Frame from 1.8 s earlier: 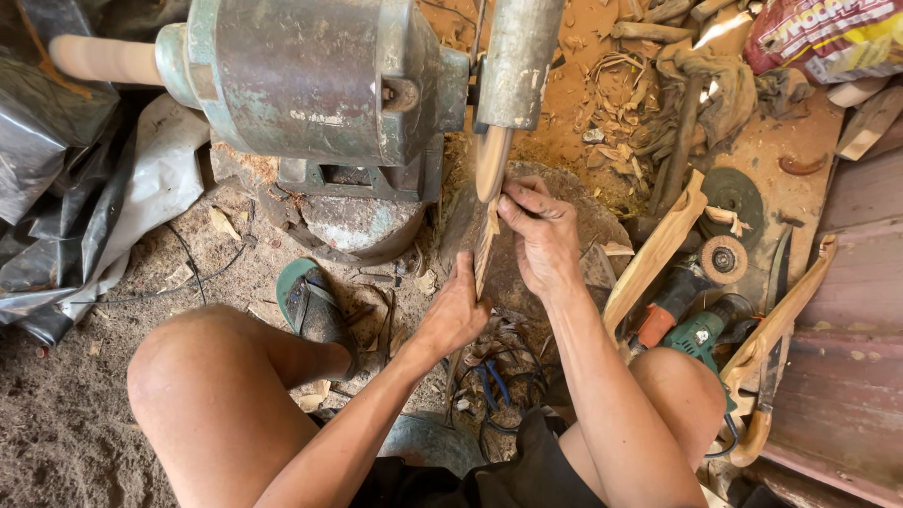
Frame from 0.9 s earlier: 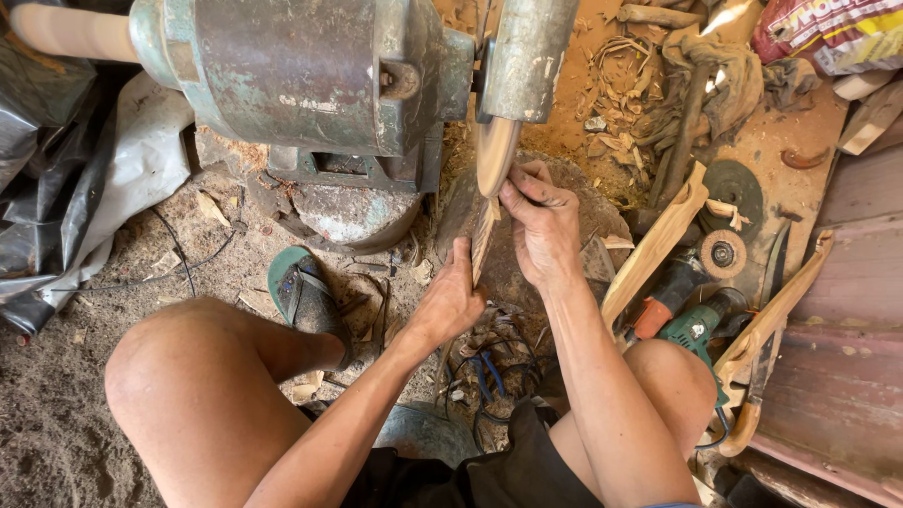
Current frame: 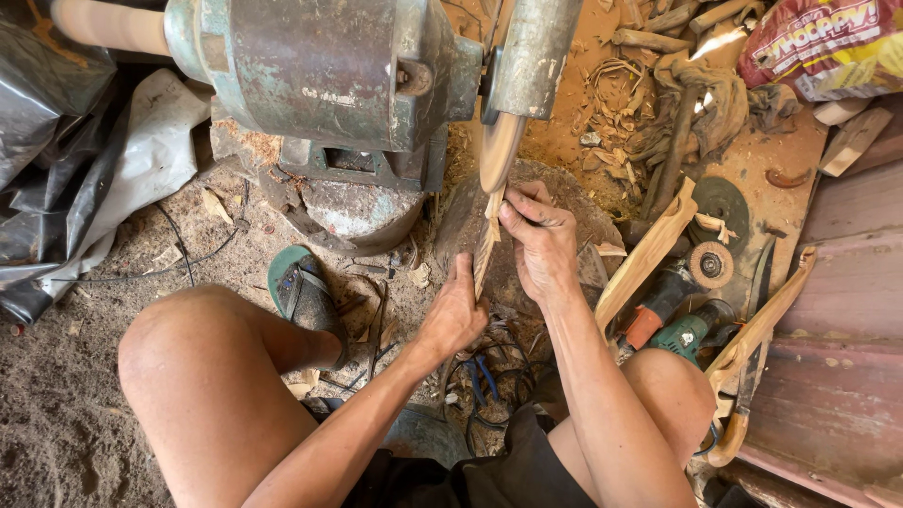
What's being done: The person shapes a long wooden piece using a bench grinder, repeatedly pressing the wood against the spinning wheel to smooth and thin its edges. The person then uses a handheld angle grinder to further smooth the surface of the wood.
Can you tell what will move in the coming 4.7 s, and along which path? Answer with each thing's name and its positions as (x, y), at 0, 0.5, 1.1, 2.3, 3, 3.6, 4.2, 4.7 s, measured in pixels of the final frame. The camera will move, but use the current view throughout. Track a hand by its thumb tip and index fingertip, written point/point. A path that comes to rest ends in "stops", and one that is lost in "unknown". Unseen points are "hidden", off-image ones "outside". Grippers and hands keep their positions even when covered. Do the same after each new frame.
thin dark-streaked wooden slat: (481, 268) (500, 297) (487, 288) (489, 275) (488, 268) stops
pale carved wooden sheath piece: (645, 258) (645, 258) (695, 227) (651, 223) (583, 268) (586, 229) stops
left hand: (474, 304)/(457, 252) (500, 319)/(491, 276) (489, 323)/(473, 276) (478, 320)/(468, 269) (481, 309)/(470, 267) (486, 282)/(457, 234) (486, 282)/(462, 237) (487, 288)/(461, 246)
right hand: (500, 213)/(503, 195) (647, 276)/(660, 264) (619, 303)/(635, 289) (613, 278)/(631, 250) (564, 249)/(581, 232) (507, 181)/(508, 160) (502, 186)/(505, 166) (498, 199)/(501, 177)

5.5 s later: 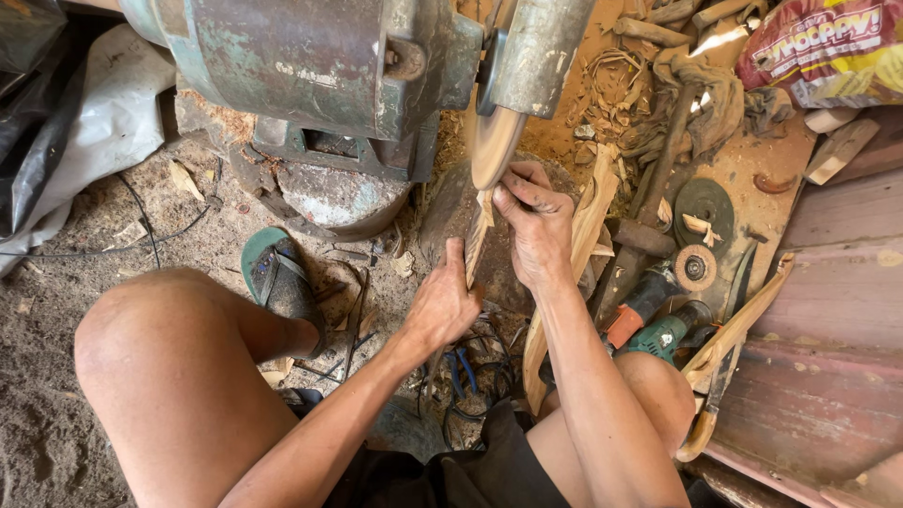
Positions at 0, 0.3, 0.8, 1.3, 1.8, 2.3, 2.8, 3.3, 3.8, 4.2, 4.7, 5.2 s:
thin dark-streaked wooden slat: (473, 260) (474, 253) (467, 251) (463, 257) (479, 242) (476, 238) (470, 244) (466, 255) (472, 240) (477, 228) (474, 226) (519, 246)
left hand: (465, 291)/(447, 234) (465, 284)/(459, 242) (460, 279)/(456, 244) (448, 289)/(447, 250) (462, 278)/(458, 228) (469, 263)/(446, 213) (465, 273)/(444, 219) (455, 282)/(452, 246) (481, 261)/(453, 220) (486, 241)/(459, 207) (479, 245)/(451, 204) (490, 281)/(485, 235)
right hand: (491, 195)/(497, 171) (494, 182)/(495, 160) (489, 183)/(492, 162) (485, 198)/(489, 175) (517, 186)/(519, 158) (503, 166)/(502, 145) (498, 177)/(494, 158) (493, 201)/(498, 183) (497, 184)/(491, 156) (500, 168)/(497, 140) (497, 161)/(497, 132) (567, 200)/(567, 173)

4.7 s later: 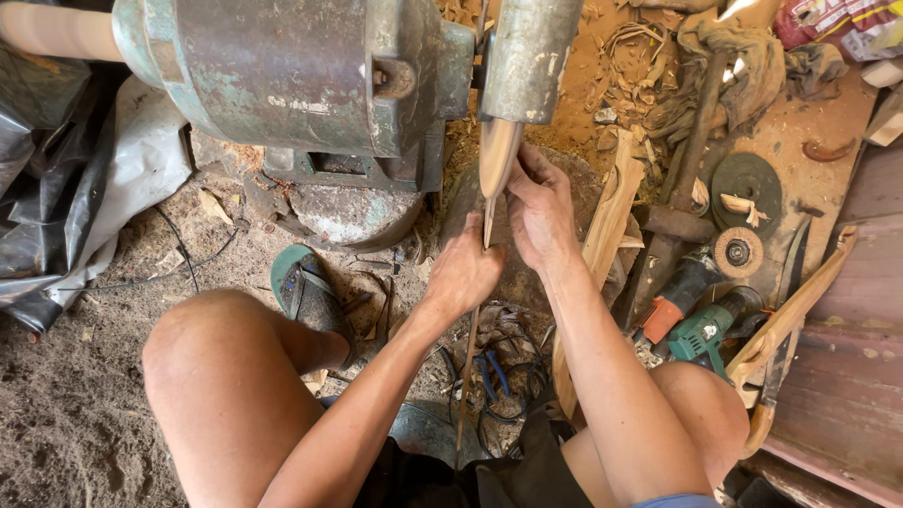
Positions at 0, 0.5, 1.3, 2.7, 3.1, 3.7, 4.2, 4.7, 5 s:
thin dark-streaked wooden slat: (488, 237) (536, 257) (485, 247) (481, 270) (482, 274) (496, 270) (541, 346) (604, 249) (571, 211)
left hand: (495, 257)/(465, 214) (508, 294)/(501, 246) (480, 269)/(459, 219) (475, 298)/(457, 252) (472, 301)/(460, 260) (476, 298)/(472, 266) (495, 326)/(552, 307) (541, 363)/(548, 339) (537, 342)/(546, 322)
right hand: (508, 170)/(506, 138) (585, 208)/(583, 178) (513, 187)/(508, 166) (496, 218)/(492, 199) (497, 224)/(491, 207) (524, 229)/(523, 199) (544, 278)/(515, 274) (634, 218)/(605, 203) (595, 172)/(566, 165)

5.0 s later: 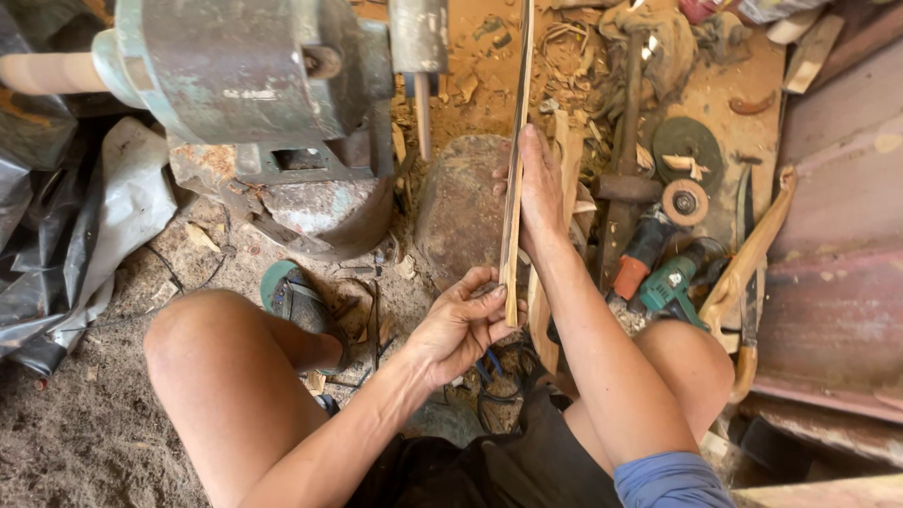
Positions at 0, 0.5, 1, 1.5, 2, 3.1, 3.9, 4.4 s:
thin dark-streaked wooden slat: (516, 169) (483, 148) (463, 194) (465, 198) (460, 198) (449, 240) (460, 266) (478, 250)
left hand: (501, 287)/(510, 272) (474, 252)/(471, 226) (452, 220)/(453, 213) (445, 186)/(458, 174) (448, 198)/(455, 190) (448, 333)/(455, 302) (483, 352)/(441, 289) (476, 337)/(437, 283)
right hand: (532, 134)/(511, 136) (513, 107)/(487, 118) (474, 113)/(462, 118) (477, 102)/(462, 106) (467, 109)/(461, 110) (458, 180)/(447, 169) (481, 208)/(468, 184) (515, 188)/(503, 152)

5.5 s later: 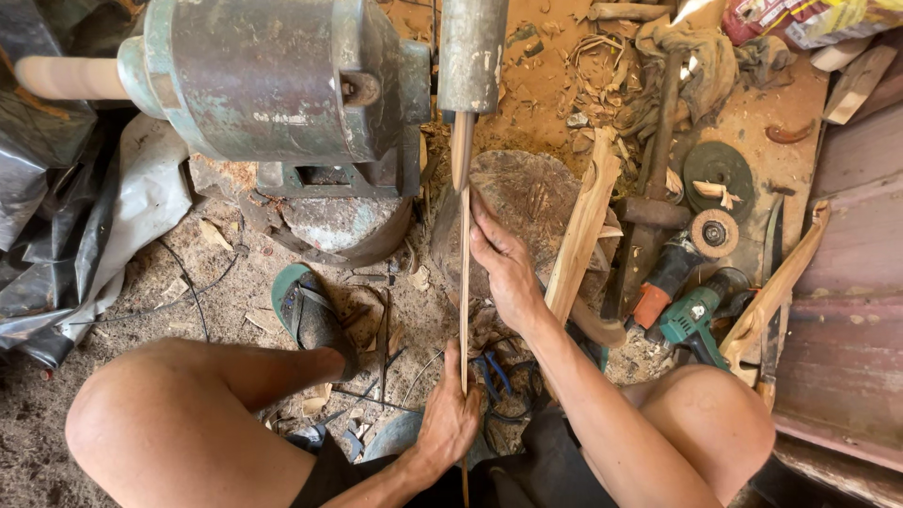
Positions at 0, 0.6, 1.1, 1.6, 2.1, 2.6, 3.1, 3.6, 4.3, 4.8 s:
thin dark-streaked wooden slat: (464, 317) (467, 337) (469, 313) (467, 333) (470, 312) (468, 307) (469, 337) (472, 329) (475, 280) (474, 294)
left hand: (468, 394)/(442, 343) (474, 413)/(452, 357) (473, 387)/(448, 329) (474, 418)/(446, 361) (480, 391)/(452, 330) (478, 379)/(450, 324) (475, 421)/(448, 359) (479, 419)/(452, 361) (488, 339)/(459, 291) (488, 367)/(461, 320)
right hand: (474, 238)/(466, 208) (475, 262)/(470, 224) (480, 215)/(466, 193) (475, 260)/(465, 229) (479, 213)/(468, 184) (477, 206)/(463, 181) (475, 254)/(468, 219) (479, 241)/(473, 202) (479, 165)/(477, 139) (482, 189)/(473, 157)

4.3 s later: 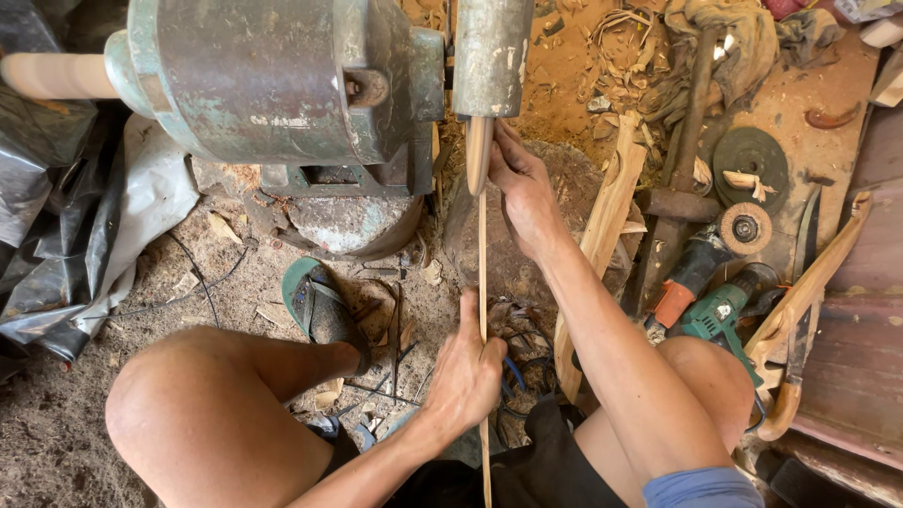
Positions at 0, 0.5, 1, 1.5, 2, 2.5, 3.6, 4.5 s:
thin dark-streaked wooden slat: (483, 282) (481, 297) (505, 304) (485, 285) (485, 253) (482, 273) (481, 300) (484, 242)
left hand: (496, 347)/(465, 293) (496, 376)/(467, 322) (501, 398)/(458, 320) (498, 359)/(469, 296) (503, 299)/(463, 254) (504, 325)/(461, 271) (504, 361)/(466, 298) (508, 278)/(461, 237)
right hand: (487, 156)/(485, 125) (490, 183)/(480, 147) (548, 228)/(525, 194) (497, 213)/(493, 176) (491, 172)/(486, 140) (491, 192)/(479, 162) (487, 214)/(475, 184) (493, 151)/(475, 139)

